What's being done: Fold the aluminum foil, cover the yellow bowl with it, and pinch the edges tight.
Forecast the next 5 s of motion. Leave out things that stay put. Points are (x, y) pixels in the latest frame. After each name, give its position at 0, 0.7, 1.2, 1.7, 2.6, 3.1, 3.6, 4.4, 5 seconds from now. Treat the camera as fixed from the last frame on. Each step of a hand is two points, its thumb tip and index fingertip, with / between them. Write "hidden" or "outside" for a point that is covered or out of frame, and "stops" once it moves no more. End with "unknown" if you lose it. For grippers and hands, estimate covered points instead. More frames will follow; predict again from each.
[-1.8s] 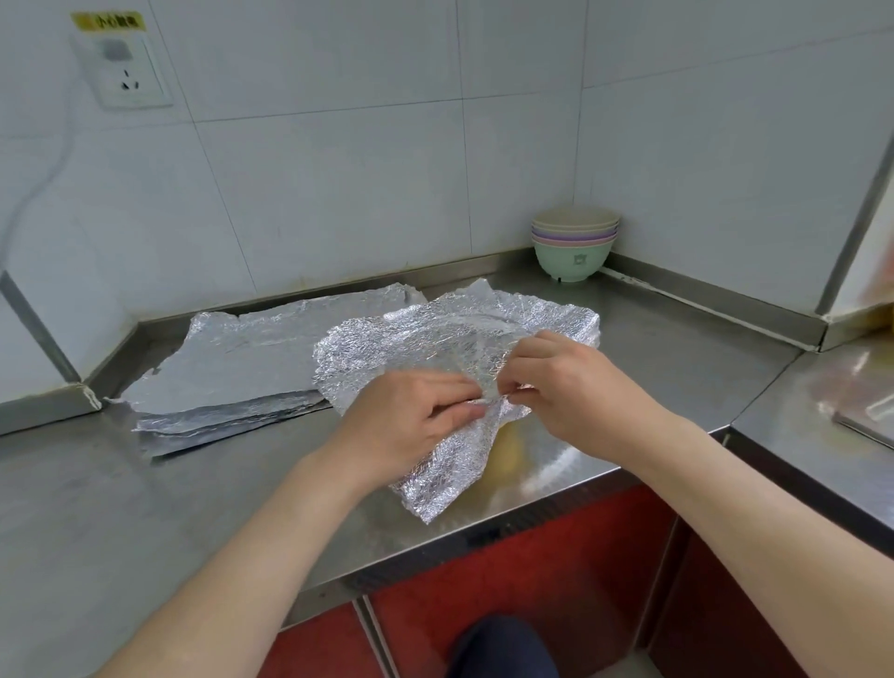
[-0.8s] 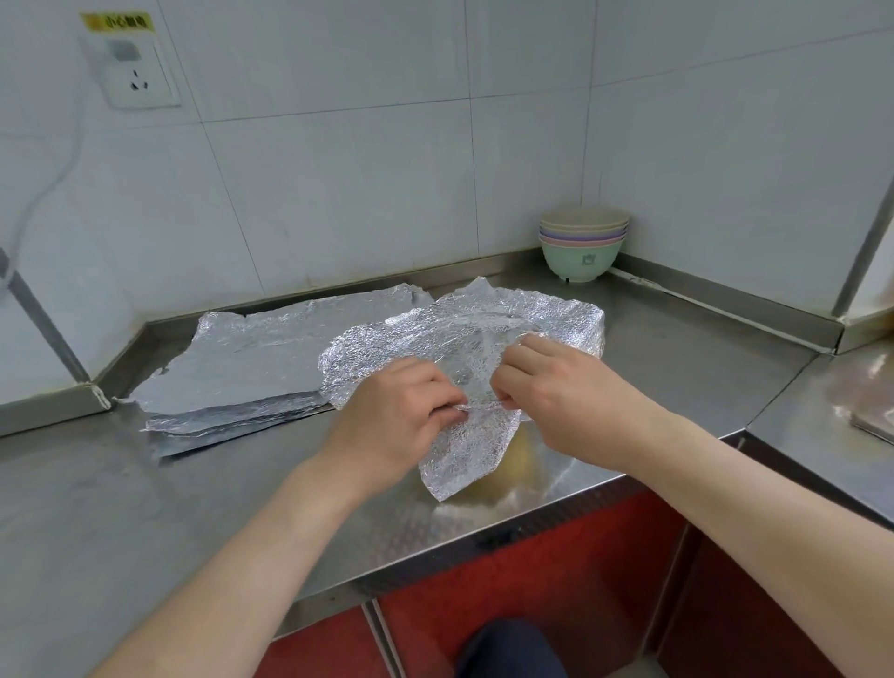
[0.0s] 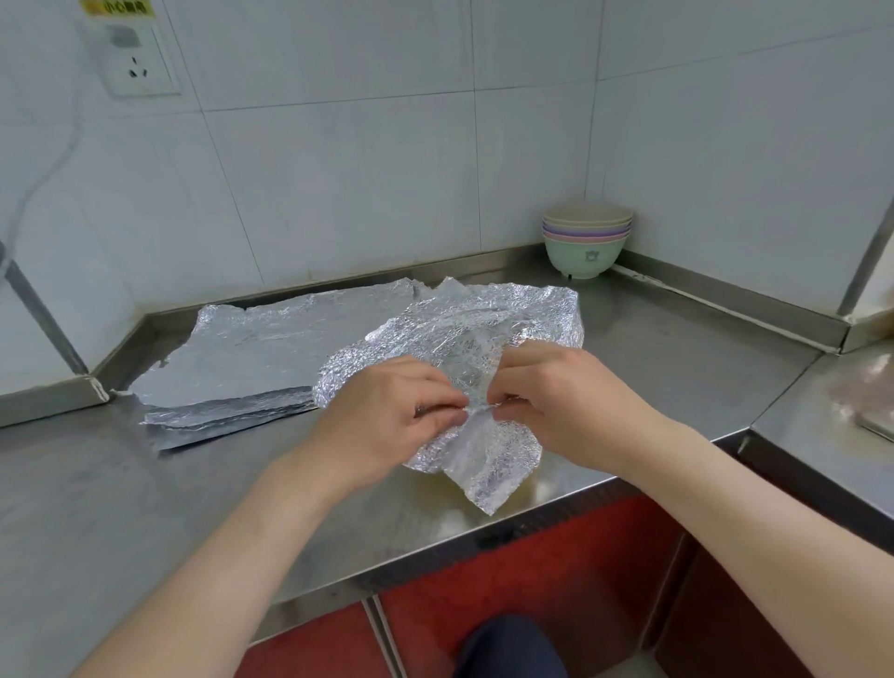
crinkled aluminum foil sheet: (468, 372) (474, 376) (475, 375) (486, 377) (486, 374) (482, 372) (486, 375) (477, 376) (470, 371)
left hand: (469, 414)/(470, 402) (470, 408)/(471, 401) (476, 415)/(466, 414) (523, 402)/(511, 390) (493, 417)/(489, 411) (494, 413)/(494, 402) (500, 406)/(493, 403) (488, 417)/(490, 409) (512, 405)/(509, 390)
right hand: (497, 419)/(500, 411) (479, 414)/(484, 411) (490, 415)/(501, 413) (515, 388)/(511, 386) (522, 414)/(522, 408) (514, 425)/(517, 419) (533, 407)/(532, 406) (503, 423)/(504, 414) (501, 412)/(501, 395)

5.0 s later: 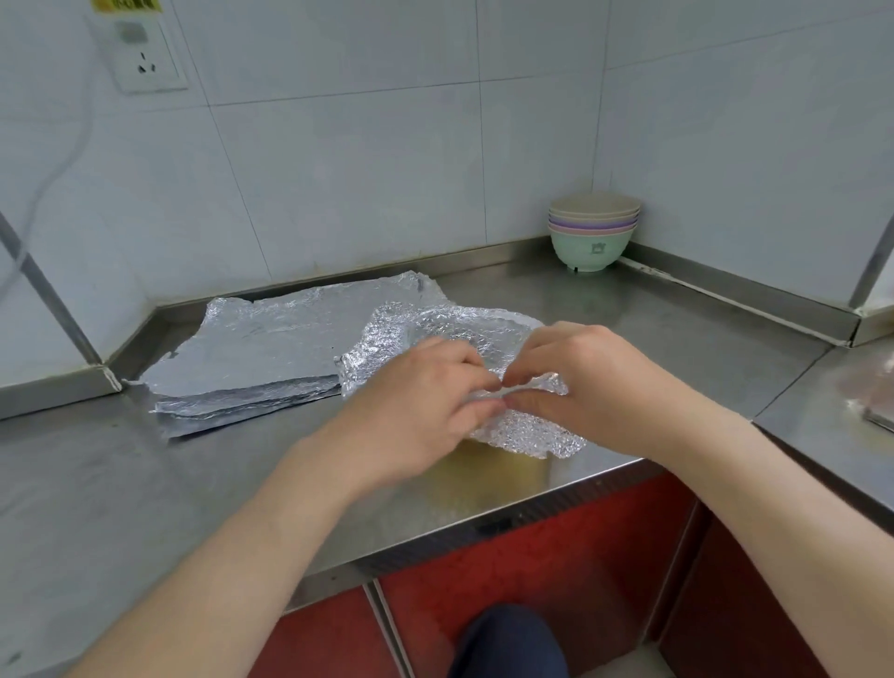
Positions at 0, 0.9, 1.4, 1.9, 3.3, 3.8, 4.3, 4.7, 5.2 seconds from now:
crinkled aluminum foil sheet: (468, 361) (472, 368) (472, 374) (478, 382) (477, 381) (477, 374) (479, 367) (495, 376) (482, 378)
left hand: (508, 395)/(506, 380) (495, 412)/(481, 418) (466, 400)/(472, 393) (453, 373)/(457, 373) (473, 405)/(475, 397) (489, 401)/(487, 390) (488, 399)/(478, 402) (478, 348)/(491, 327) (466, 402)/(476, 393)
right hand: (497, 402)/(498, 385) (503, 400)/(501, 395) (502, 399)/(494, 395) (526, 398)/(521, 396) (508, 409)/(505, 400) (483, 406)/(484, 400) (501, 403)/(501, 396) (523, 390)/(521, 385) (488, 405)/(486, 401)

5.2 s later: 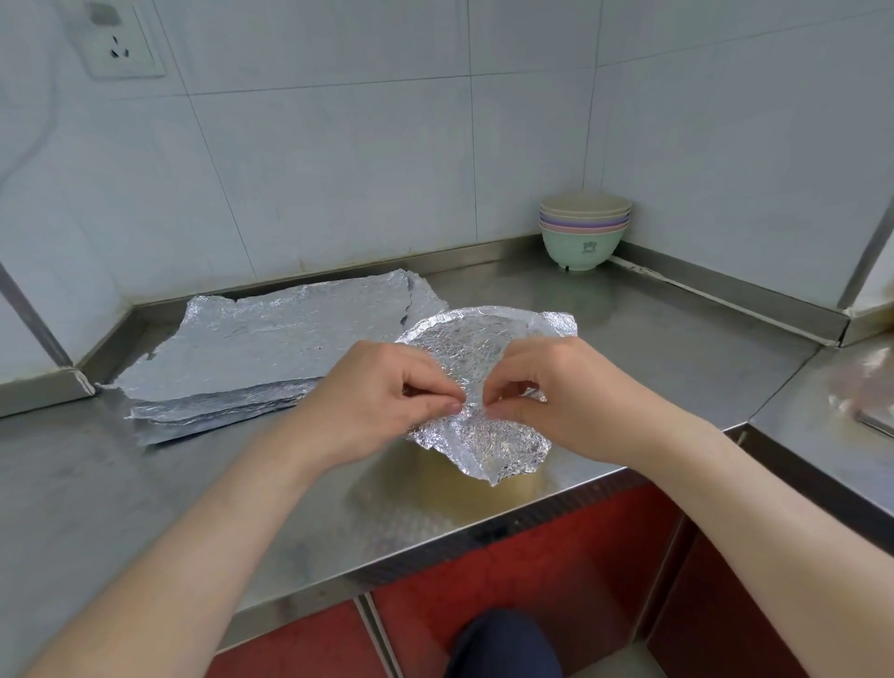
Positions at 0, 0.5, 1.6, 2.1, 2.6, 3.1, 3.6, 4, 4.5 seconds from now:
crinkled aluminum foil sheet: (478, 383) (477, 372) (467, 383) (489, 372) (493, 392) (518, 383) (574, 351) (586, 359) (602, 353)
left hand: (461, 407)/(471, 398) (485, 408)/(480, 401) (389, 342)/(413, 326) (382, 377)/(408, 363) (487, 387)/(490, 377) (493, 366)/(489, 330) (509, 315)/(537, 308) (571, 327)/(580, 324) (602, 385)/(603, 375)
right hand: (484, 411)/(482, 406) (500, 399)/(497, 387) (520, 393)/(516, 391) (563, 377)/(555, 374) (550, 395)/(539, 397) (584, 394)/(575, 396) (628, 379)/(621, 366) (627, 381)/(618, 375) (605, 384)/(601, 379)

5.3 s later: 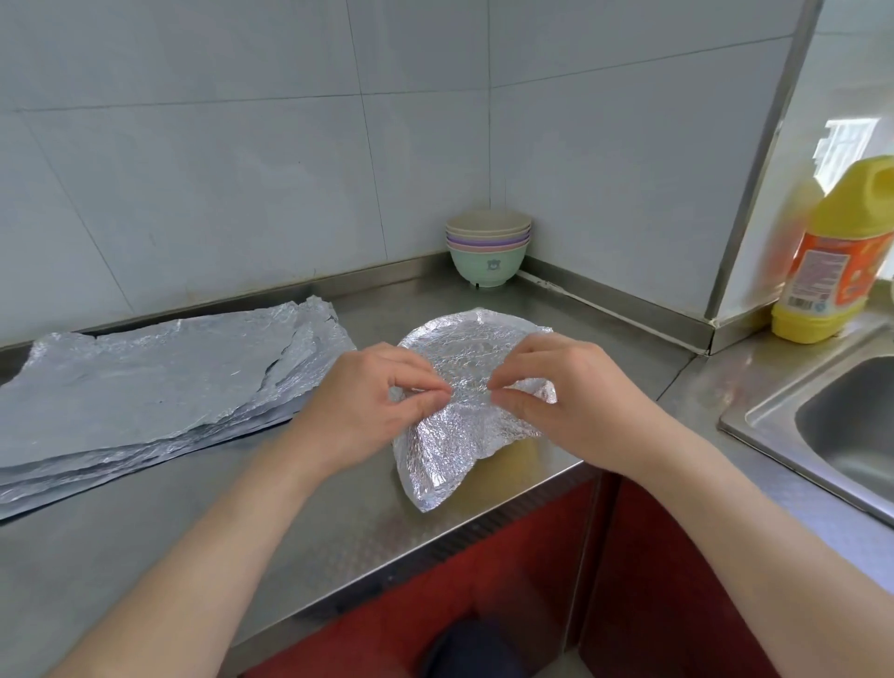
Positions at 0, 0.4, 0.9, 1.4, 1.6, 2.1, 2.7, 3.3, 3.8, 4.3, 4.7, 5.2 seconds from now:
crinkled aluminum foil sheet: (469, 389) (470, 385) (480, 385) (483, 380) (487, 379) (492, 379) (496, 370) (497, 370) (508, 380) (509, 377) (515, 382) (518, 380)
left hand: (450, 396)/(457, 388) (460, 415)/(455, 404) (452, 374)/(456, 367) (470, 403)/(465, 398) (483, 399)/(476, 400) (475, 397)/(478, 389) (555, 397)/(543, 395) (525, 403)/(526, 397) (492, 376)/(498, 366) (496, 396)/(499, 386) (559, 388)/(557, 376) (535, 398)/(533, 393)
right hand: (491, 395)/(487, 391) (478, 416)/(479, 410) (512, 387)/(509, 381) (474, 414)/(478, 409) (493, 415)/(494, 407) (486, 417)/(491, 402) (548, 401)/(544, 389) (525, 402)/(527, 399) (569, 381)/(559, 375) (524, 403)/(519, 393) (578, 381)/(570, 374) (563, 390)/(553, 381)

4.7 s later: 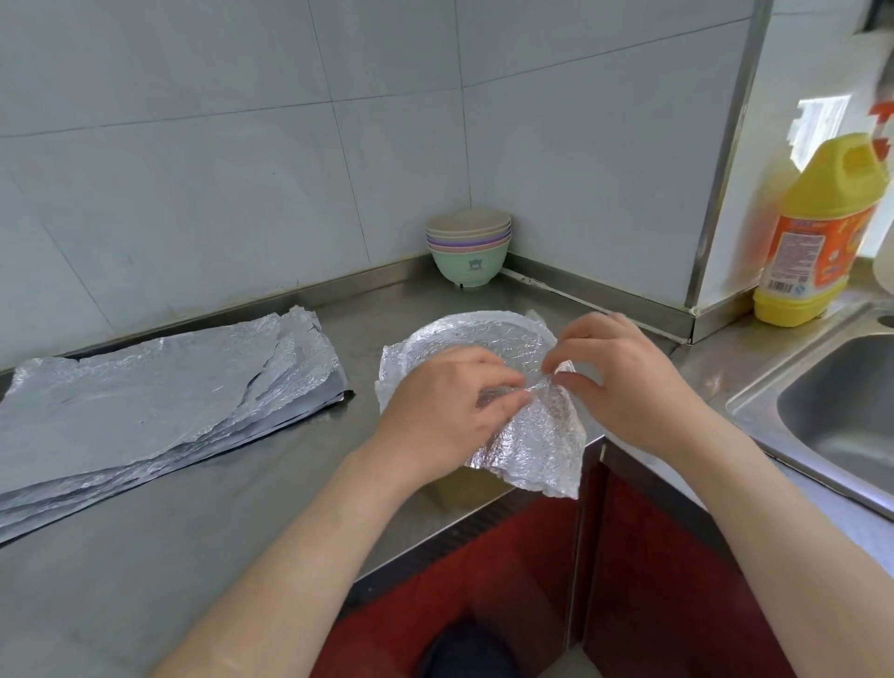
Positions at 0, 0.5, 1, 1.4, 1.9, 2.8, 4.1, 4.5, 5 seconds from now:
crinkled aluminum foil sheet: (489, 384) (491, 382) (468, 369) (465, 366) (456, 367) (466, 384) (454, 364) (472, 359) (465, 356)
left hand: (530, 389)/(529, 377) (506, 400)/(506, 395) (523, 378)/(513, 394) (525, 376)/(515, 393) (526, 376)/(526, 375) (445, 334)/(442, 338) (504, 383)/(500, 396) (545, 358)/(529, 385) (540, 353)/(530, 364)
right hand: (553, 380)/(544, 373) (538, 390)/(526, 382) (538, 381)/(557, 338) (537, 389)/(513, 375) (538, 358)/(517, 339) (526, 349)/(550, 350) (546, 389)/(511, 363) (558, 362)/(533, 334) (554, 350)/(550, 326)

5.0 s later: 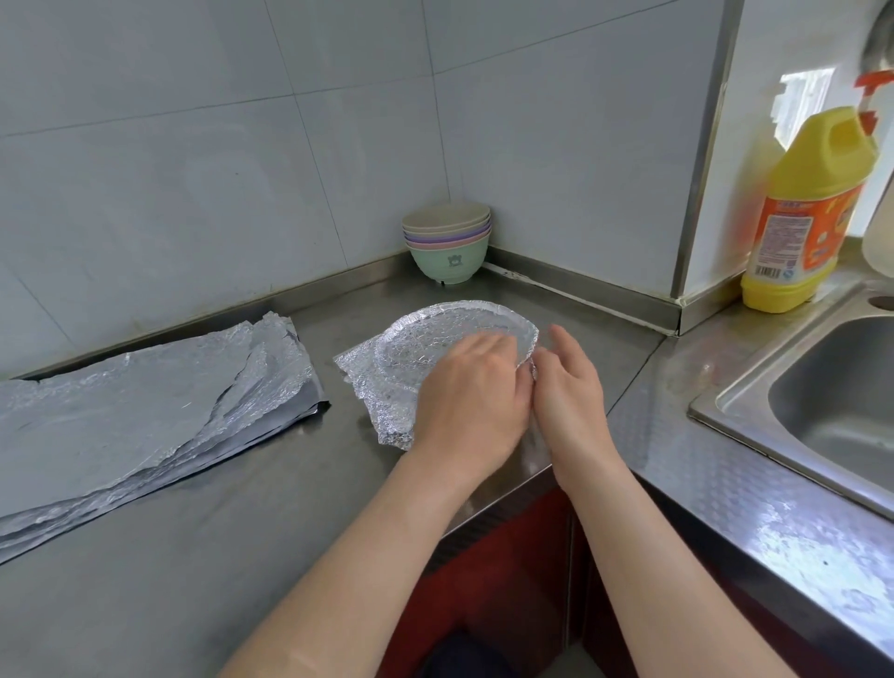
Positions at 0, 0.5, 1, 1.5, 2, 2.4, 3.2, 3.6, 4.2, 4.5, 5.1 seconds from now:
crinkled aluminum foil sheet: (439, 363) (461, 366) (463, 367) (448, 354) (442, 355) (457, 366) (450, 403) (456, 406) (461, 406) (458, 408) (458, 380)
left hand: (517, 357)/(507, 368) (457, 337)/(467, 335) (458, 318)/(456, 307) (508, 372)/(501, 378) (529, 349)/(522, 347) (448, 324)/(432, 297) (413, 320)/(420, 319) (408, 335)/(406, 349) (453, 318)/(456, 331) (452, 317)/(455, 325) (531, 405)/(526, 375)
right hand: (533, 353)/(528, 326) (529, 329)/(551, 316) (514, 322)/(543, 316) (519, 376)/(491, 350) (538, 361)/(521, 371) (522, 304)/(538, 288) (518, 316)/(513, 338) (494, 321)/(501, 340) (486, 319)/(497, 342) (487, 321)/(490, 344) (526, 349)/(522, 332)

